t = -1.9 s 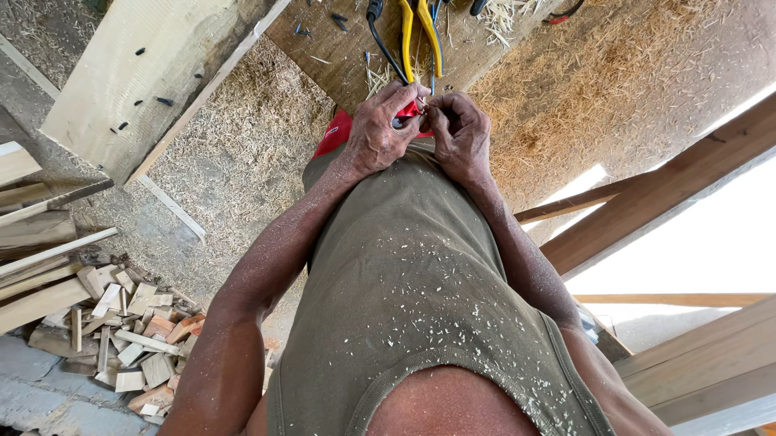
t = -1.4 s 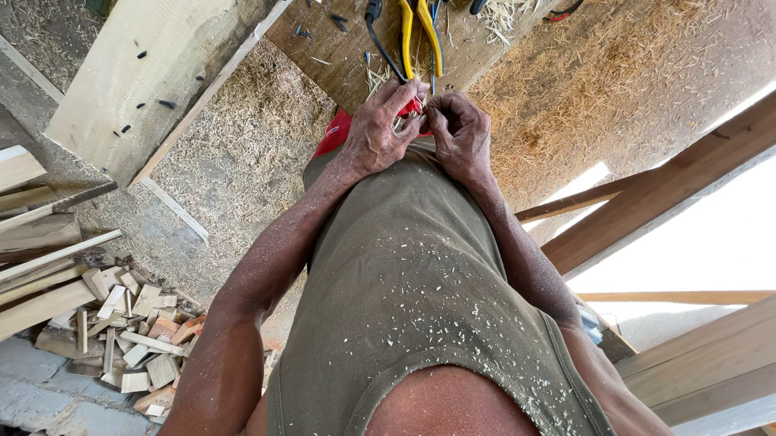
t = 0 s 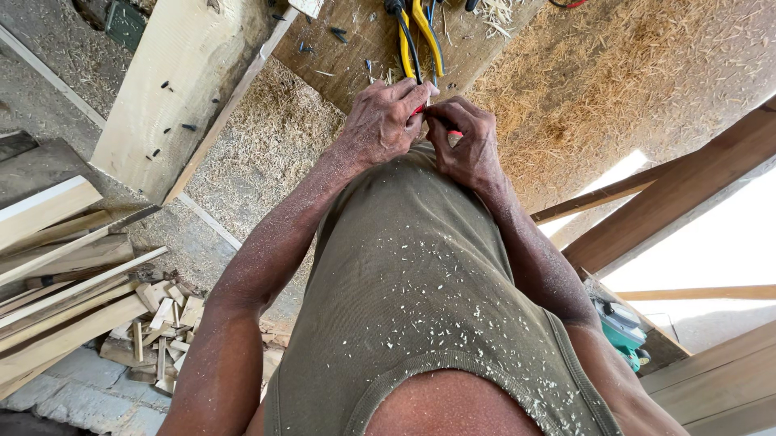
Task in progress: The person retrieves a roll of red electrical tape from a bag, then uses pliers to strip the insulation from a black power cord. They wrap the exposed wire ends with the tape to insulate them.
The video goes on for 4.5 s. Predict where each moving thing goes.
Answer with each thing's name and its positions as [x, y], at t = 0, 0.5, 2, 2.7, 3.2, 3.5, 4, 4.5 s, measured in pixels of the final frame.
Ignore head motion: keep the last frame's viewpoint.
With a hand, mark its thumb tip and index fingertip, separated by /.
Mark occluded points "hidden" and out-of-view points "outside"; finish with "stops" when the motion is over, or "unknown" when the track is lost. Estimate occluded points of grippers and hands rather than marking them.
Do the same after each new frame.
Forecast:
yellow and black combination pliers: [470, 5] [470, 5] [470, 5] [470, 5] [470, 5] [478, 73] [486, 141] [479, 129]
left hand: [418, 115]/[428, 83] [422, 121]/[434, 88] [429, 118]/[438, 90] [426, 116]/[436, 75] [427, 115]/[424, 70] [427, 116]/[424, 70] [432, 118]/[426, 67] [434, 119]/[426, 62]
right hand: [433, 117]/[424, 112] [439, 105]/[434, 118] [441, 113]/[441, 117] [438, 114]/[441, 127] outside unknown

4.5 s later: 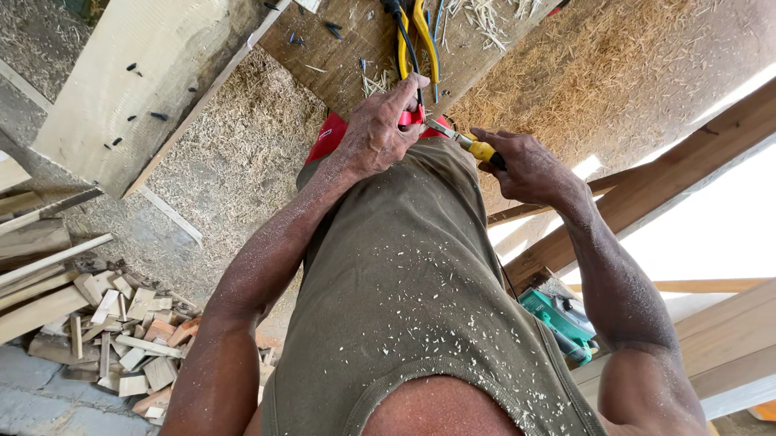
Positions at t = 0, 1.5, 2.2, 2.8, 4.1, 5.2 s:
yellow and black combination pliers: [477, 148] [473, 138] [464, 156] [467, 149] stops
left hand: [424, 126]/[422, 72] [420, 121]/[424, 77] [421, 119]/[428, 71] [420, 125]/[435, 83] [411, 128]/[413, 88] [413, 127]/[423, 89]
right hand: [488, 168]/[466, 131] [490, 148]/[488, 109] [475, 177]/[477, 176] [477, 170]/[479, 172] [483, 174]/[475, 132] [476, 160]/[478, 133]

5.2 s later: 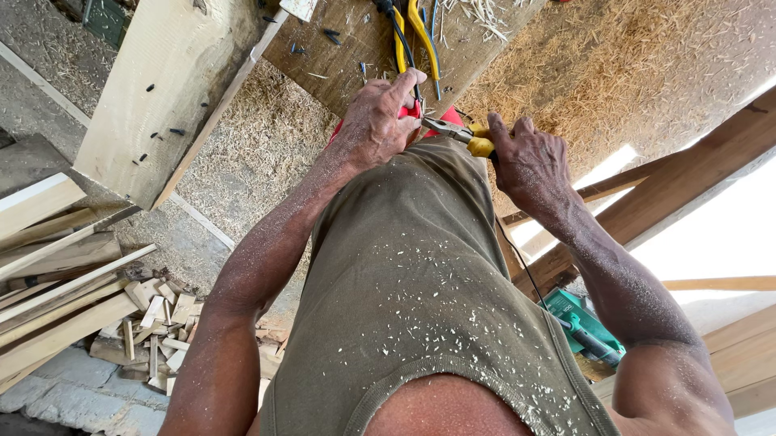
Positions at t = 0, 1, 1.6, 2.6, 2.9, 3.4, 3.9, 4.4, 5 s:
roll of red electrical tape: [410, 111] [401, 116] [409, 114] [401, 111] [405, 113] [394, 113] [403, 109] [390, 112] [394, 110]
yellow and black combination pliers: [475, 138] [472, 148] [469, 165] [470, 144] [467, 169] [476, 147] [466, 149] [483, 149] [467, 145]
left hand: [421, 119]/[428, 78] [416, 121]/[416, 85] [425, 106]/[424, 69] [417, 110]/[414, 67] [418, 111]/[416, 70] [411, 117]/[404, 75] [410, 111]/[410, 71] stops
right hand: [490, 149]/[491, 121] [486, 170]/[483, 138] [463, 181]/[481, 205] [484, 152]/[495, 144] [463, 179]/[468, 203] [492, 163]/[485, 138] [473, 174]/[488, 178] [496, 170]/[492, 162] [483, 157]/[493, 157]

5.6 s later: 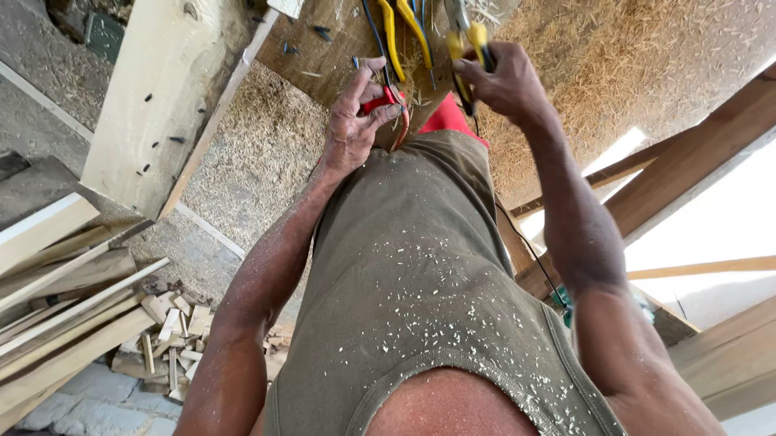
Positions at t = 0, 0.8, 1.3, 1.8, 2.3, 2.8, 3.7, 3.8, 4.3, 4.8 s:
roll of red electrical tape: [380, 101] [385, 102] [408, 100] [413, 86] [399, 75] [376, 82] [328, 77] [330, 74] [325, 74] [319, 75]
black power cord: [380, 48] [395, 47] [398, 43] [406, 37] [401, 23] [381, 27] [339, 22] [335, 23] [328, 29] [320, 33]
yellow and black combination pliers: [467, 46] outside stops
thin orange and black wires: [401, 131] [402, 133] [409, 136] [405, 141] [319, 130] [315, 147] [327, 143] [322, 142] [318, 145] [316, 146]
left hand: [405, 104]/[385, 50] [409, 104]/[395, 58] [415, 111]/[407, 56] [415, 100]/[411, 91] [385, 85]/[375, 65] [356, 72]/[358, 62] [305, 48]/[322, 48] [303, 56]/[324, 59] [308, 81]/[316, 54] [301, 65]/[319, 70]
right hand: [461, 67]/[473, 78] [415, 115]/[418, 118] [415, 122]/[415, 83] [414, 111]/[424, 93] [400, 95]/[415, 72] [373, 101]/[377, 77] [322, 85]/[330, 69] [326, 78]/[334, 67] [322, 77]/[331, 65] [304, 60]/[305, 49]

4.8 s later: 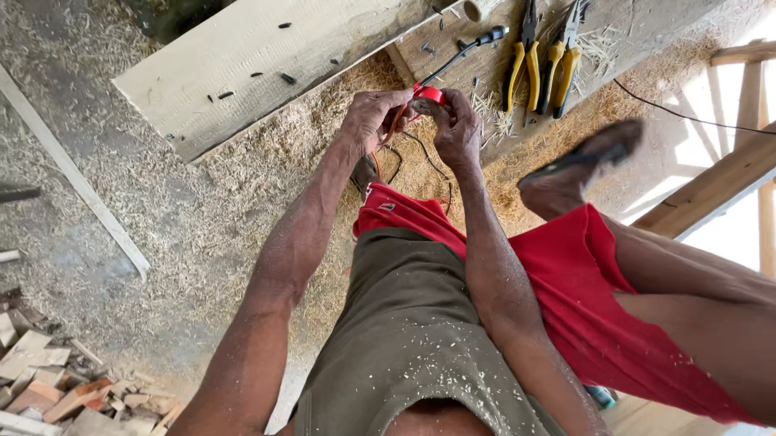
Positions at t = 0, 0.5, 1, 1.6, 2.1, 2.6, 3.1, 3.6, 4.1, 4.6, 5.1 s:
roll of red electrical tape: [429, 96] [426, 95] [433, 129] [433, 151] [421, 107] [423, 115] [424, 125] [420, 146] [412, 136] [414, 134] [418, 133]
black power cord: [446, 64] [448, 56] [464, 85] [455, 110] [455, 106] [455, 101] [455, 96] [444, 110] [448, 101] [441, 96] [445, 105]
thin orange and black wires: [390, 155] [396, 165] [405, 171] [355, 149] [351, 142] [346, 143] [368, 99] [356, 120] [344, 137] [335, 133] [349, 137]
left hand: [419, 81]/[423, 92] [422, 67]/[417, 75] [434, 95]/[436, 98] [429, 126]/[433, 125] [427, 130]/[429, 124] [425, 142]/[432, 116] [424, 106]/[432, 107] [419, 137]/[425, 131] [417, 127]/[412, 131] [418, 133]/[408, 107] [414, 123]/[423, 124]
right hand: [424, 78]/[426, 71] [415, 87]/[426, 76] [414, 117]/[428, 111] [423, 154]/[435, 143] [410, 111]/[431, 121] [416, 143]/[418, 127] [417, 122]/[440, 93] [409, 146]/[419, 132] [406, 139]/[418, 138] [375, 145]/[398, 139] [404, 140]/[416, 113]

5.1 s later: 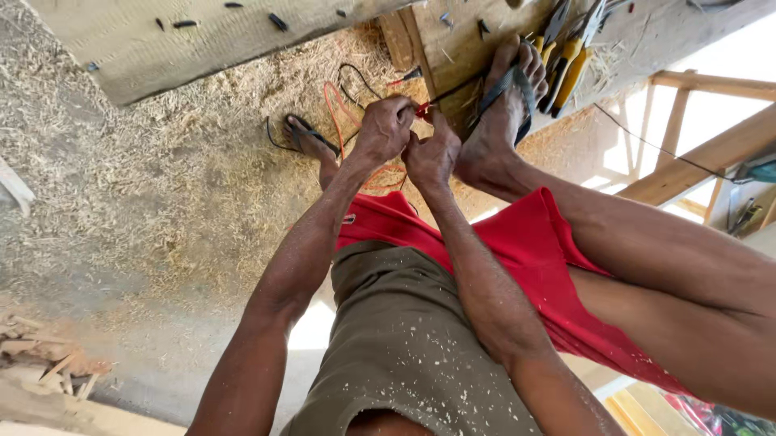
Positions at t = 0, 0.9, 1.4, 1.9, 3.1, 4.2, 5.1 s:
roll of red electrical tape: [423, 114] [400, 96] [386, 107] [416, 125] [392, 91] [397, 102] [400, 75]
black power cord: [456, 88] [464, 78] [464, 78] [453, 89] [470, 75] [458, 77] [468, 76]
thin orange and black wires: [342, 99] [329, 102] [326, 102] [342, 100] [336, 102] [328, 101] [336, 105]
left hand: [419, 101]/[427, 103] [412, 108]/[415, 99] [425, 114]/[422, 88] [420, 96]/[427, 94] [425, 85]/[422, 86] [413, 106]/[417, 84] [411, 95]/[411, 89]
right hand: [406, 118]/[425, 90] [384, 100]/[410, 114] [382, 90]/[394, 101] [403, 107]/[411, 104] [429, 78]/[423, 73] [351, 100]/[372, 102] [396, 71]/[394, 50]

